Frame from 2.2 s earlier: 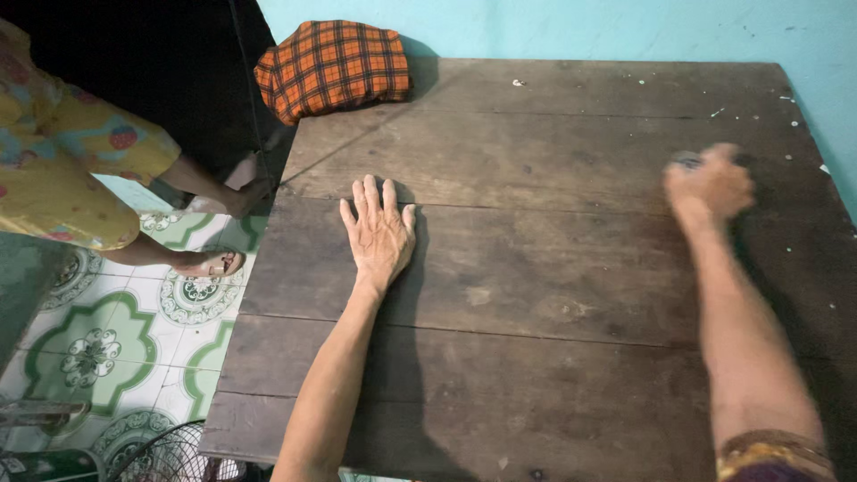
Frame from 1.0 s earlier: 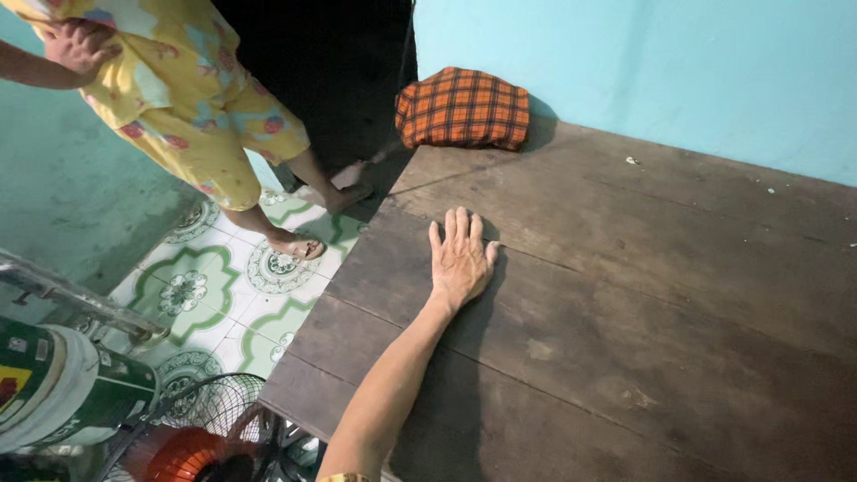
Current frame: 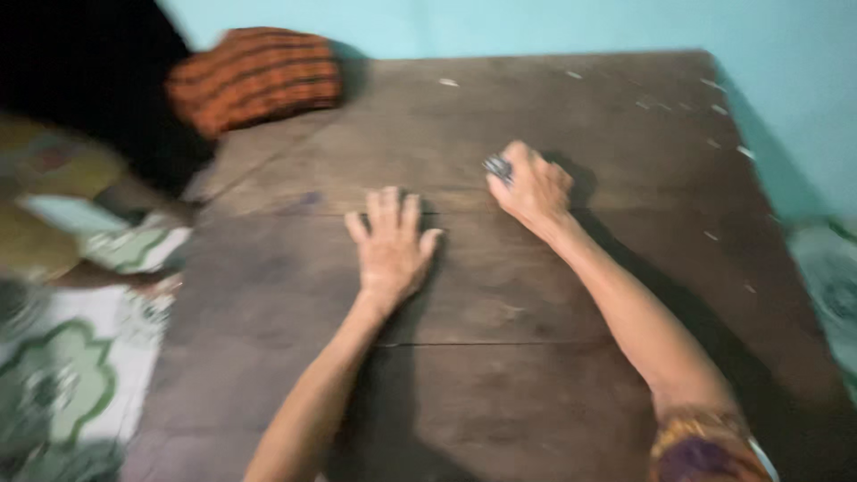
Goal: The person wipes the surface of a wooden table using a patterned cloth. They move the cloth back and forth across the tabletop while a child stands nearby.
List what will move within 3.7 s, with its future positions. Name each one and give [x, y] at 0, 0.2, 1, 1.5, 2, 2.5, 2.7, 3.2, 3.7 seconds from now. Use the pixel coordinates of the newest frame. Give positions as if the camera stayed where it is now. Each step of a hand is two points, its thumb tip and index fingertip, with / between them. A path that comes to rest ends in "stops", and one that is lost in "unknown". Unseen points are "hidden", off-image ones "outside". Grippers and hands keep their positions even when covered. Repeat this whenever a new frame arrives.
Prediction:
black-and-white patterned cloth: [499, 169] [560, 133] [511, 134] [649, 198] [764, 235] [383, 227] [375, 192] [432, 128] [356, 156]
left hand: [436, 233]/[411, 196] [431, 236]/[406, 197] [464, 244]/[443, 205] [458, 245]/[436, 208] [406, 260]/[379, 221] [375, 256]/[348, 230] [378, 258]/[353, 234] [378, 255]/[352, 230] [367, 249]/[337, 222]
right hand: [495, 175]/[513, 160] [553, 140]/[579, 124] [513, 143]/[534, 125] [641, 211]/[671, 197] [739, 240]/[787, 237] [381, 238]/[395, 214] [368, 205]/[383, 182] [421, 139]/[446, 122] [349, 169]/[370, 145]

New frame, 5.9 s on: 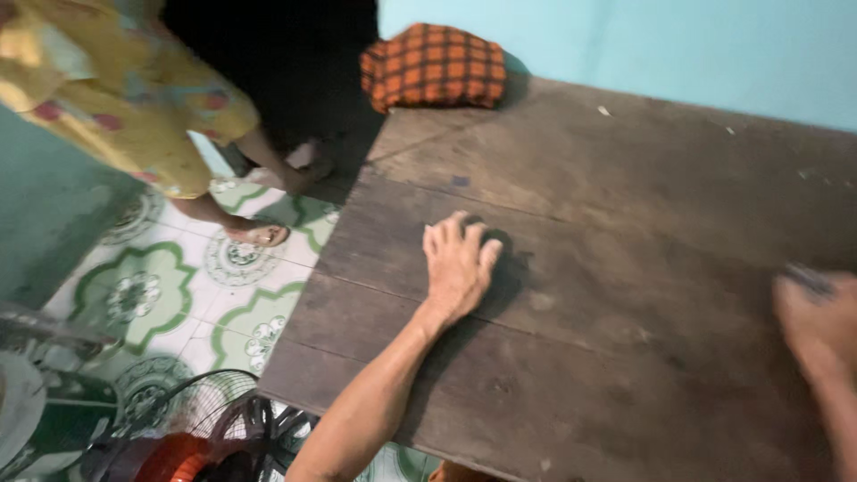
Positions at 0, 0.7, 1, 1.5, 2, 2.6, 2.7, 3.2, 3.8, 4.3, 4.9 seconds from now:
black-and-white patterned cloth: [807, 280] [428, 219] [580, 239] outside [469, 233] [665, 282] [792, 320] [628, 272] [627, 334] outside [423, 333]
left hand: [496, 245]/[483, 225] [446, 220]/[430, 198] [449, 225]/[443, 207] [461, 229]/[456, 213] [421, 206]/[421, 202] [437, 226]/[432, 222] [438, 227]/[432, 221] [437, 227]/[433, 222] [430, 231]/[429, 222] [432, 228]/[431, 223] [443, 228]/[435, 217]
right hand: [754, 274]/[790, 278] [431, 236]/[441, 215] [568, 252]/[594, 235] outside [463, 250]/[486, 224] [654, 301]/[683, 289] [772, 328]/[819, 329] [615, 289]/[647, 276] [619, 357]/[647, 342] outside [425, 357]/[437, 325]

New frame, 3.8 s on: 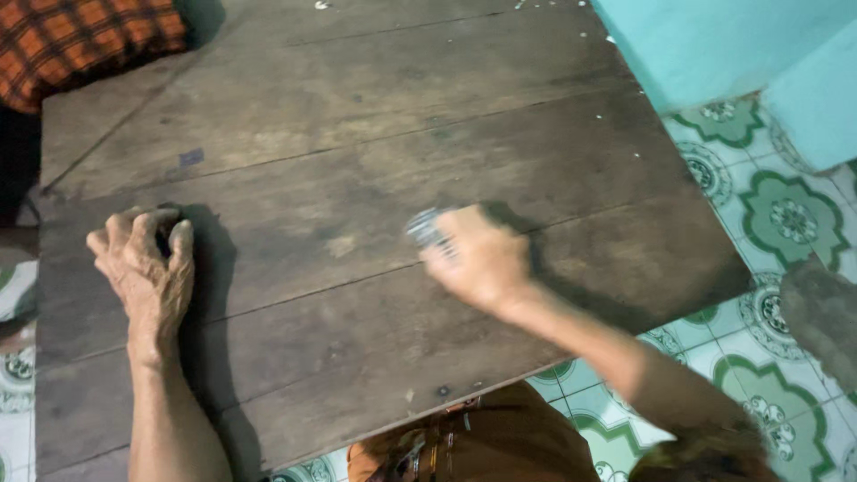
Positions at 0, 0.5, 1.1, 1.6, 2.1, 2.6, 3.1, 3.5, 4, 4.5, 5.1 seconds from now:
black-and-white patterned cloth: [430, 230] [635, 205] [226, 353] [315, 227] [216, 371] [96, 259] [112, 277] [218, 245] [182, 205] [173, 119] [216, 152]
left hand: [183, 233]/[176, 223] [188, 227]/[183, 223] [195, 223]/[177, 215] [195, 214]/[174, 208] [228, 188]/[201, 206] [224, 185]/[201, 183] [219, 202]/[186, 207] [130, 154]/[134, 157] [96, 210]/[107, 190] [120, 204]/[130, 187] [140, 198]/[150, 183]
right hand: [432, 254]/[448, 228] [615, 220]/[649, 203] [244, 375]/[238, 335] [316, 252]/[321, 219] [223, 438]/[196, 403] [97, 283]/[100, 249] [127, 302]/[125, 262] [235, 268]/[228, 231] [208, 224]/[200, 193] [182, 140]/[186, 109] [231, 165]/[218, 136]

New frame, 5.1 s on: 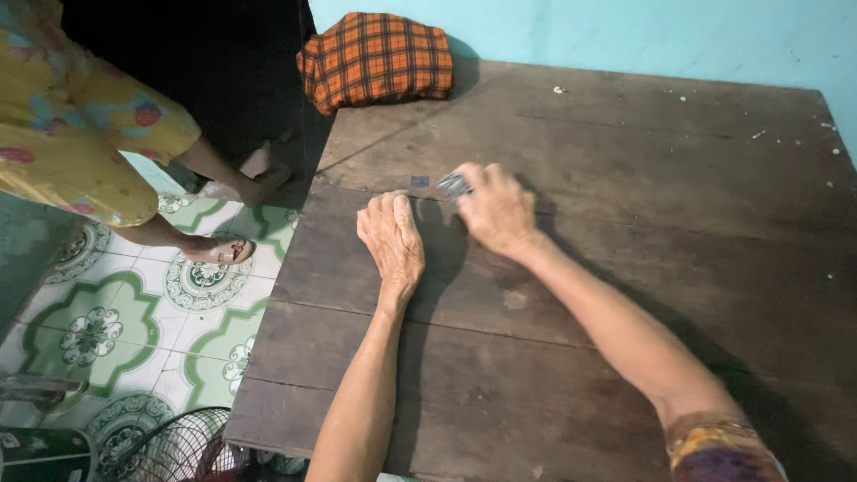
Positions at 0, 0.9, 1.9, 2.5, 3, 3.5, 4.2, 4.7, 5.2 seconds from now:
black-and-white patterned cloth: [455, 186] [727, 169] [788, 239] [512, 286] [773, 242] [539, 184] [813, 177] [852, 273] outside
left hand: [401, 203]/[405, 193] [423, 211]/[416, 201] [470, 208]/[448, 198] [470, 211]/[448, 198] [492, 230]/[472, 197] [493, 240]/[482, 206] [496, 239]/[487, 205] [498, 236]/[488, 203] [498, 231]/[488, 201]
right hand: [461, 199]/[463, 175] [712, 178]/[741, 165] [759, 241]/[790, 234] [508, 307]/[512, 277] [753, 244]/[786, 235] [538, 201]/[552, 178] [798, 193]/[836, 178] [847, 293]/outside outside

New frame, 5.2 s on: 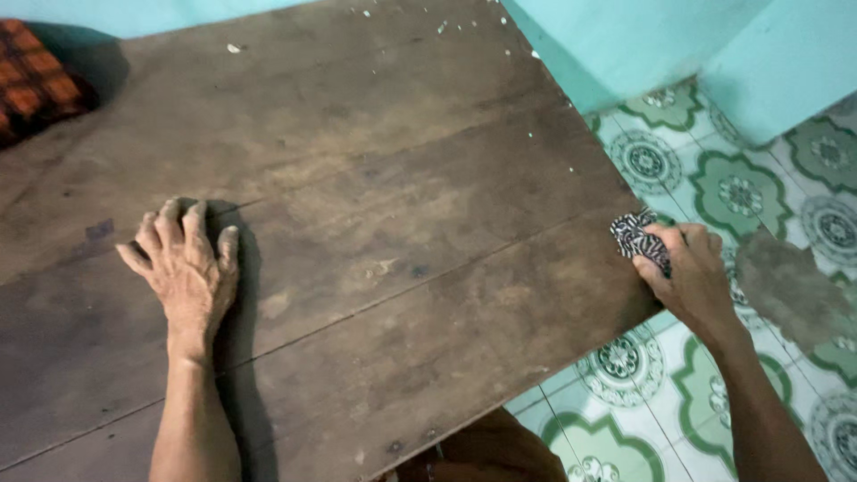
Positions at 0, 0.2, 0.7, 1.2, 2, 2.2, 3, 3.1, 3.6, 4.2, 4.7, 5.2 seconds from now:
black-and-white patterned cloth: [640, 240] [656, 270] [561, 218] [422, 169] [118, 240] [178, 232] [24, 190] outside [116, 136] [79, 222] outside [19, 331]
left hand: [234, 234]/[200, 209] [235, 235]/[201, 210] [228, 237]/[193, 209] [225, 241]/[190, 215] [128, 246]/[88, 230] [184, 232]/[145, 212] [91, 178]/[75, 161] [52, 183]/[30, 168] [181, 147]/[154, 125] [147, 221]/[117, 205] [66, 287]/[20, 273] [112, 321]/[67, 302]
right hand: [639, 264]/[650, 229] [649, 295]/[664, 261] [558, 239]/[574, 209] [434, 184]/[437, 159] [150, 269]/[120, 249] [192, 223]/[167, 186] [269, 177]/[256, 168] [268, 176]/[256, 168] [267, 173]/[257, 164] [270, 170]/[260, 165] [273, 165]/[266, 160] [275, 164]/[266, 157]

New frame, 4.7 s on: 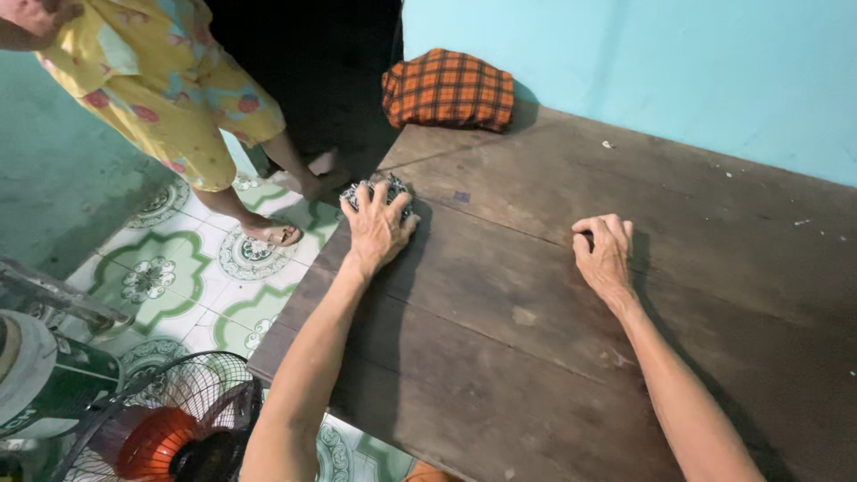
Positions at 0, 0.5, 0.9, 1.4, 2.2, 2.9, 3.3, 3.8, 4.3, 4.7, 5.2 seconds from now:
black-and-white patterned cloth: [378, 198] [390, 225] [330, 264] [268, 350] [283, 312] [365, 249] [474, 242] [435, 166] [470, 161] [432, 155] [406, 182]
left hand: [416, 219]/[408, 197] [424, 255]/[418, 228] [358, 293]/[350, 266] [291, 372]/[278, 344] [300, 313]/[281, 291] [386, 267]/[364, 219] [537, 281]/[538, 247] [485, 178]/[481, 147] [519, 178]/[512, 144] [477, 164]/[470, 139] [442, 207]/[440, 183]

